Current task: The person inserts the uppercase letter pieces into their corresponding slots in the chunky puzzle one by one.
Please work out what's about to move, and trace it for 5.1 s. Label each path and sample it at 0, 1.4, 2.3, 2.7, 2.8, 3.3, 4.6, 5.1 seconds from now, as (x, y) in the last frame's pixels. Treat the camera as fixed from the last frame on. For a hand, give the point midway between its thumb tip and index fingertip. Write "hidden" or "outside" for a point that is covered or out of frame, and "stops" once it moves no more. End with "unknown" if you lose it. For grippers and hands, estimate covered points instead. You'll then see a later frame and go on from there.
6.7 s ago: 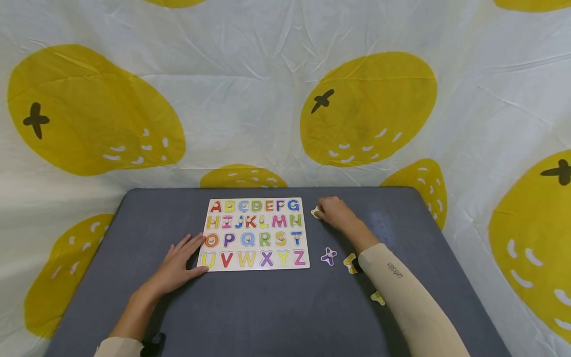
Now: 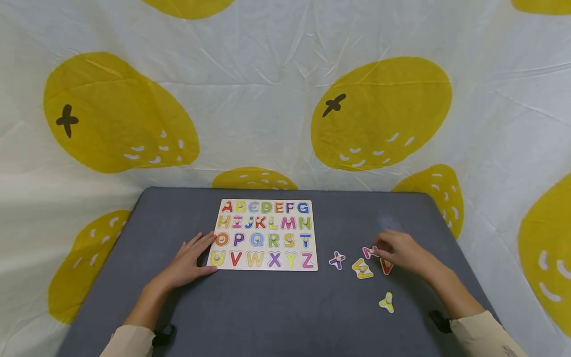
red letter V piece: (386, 266) (378, 261) (306, 244) (270, 246) (265, 247) (237, 256) stops
right hand: (381, 253) (386, 262) (311, 245) (277, 246) (270, 247) (246, 254) (249, 251) (289, 251)

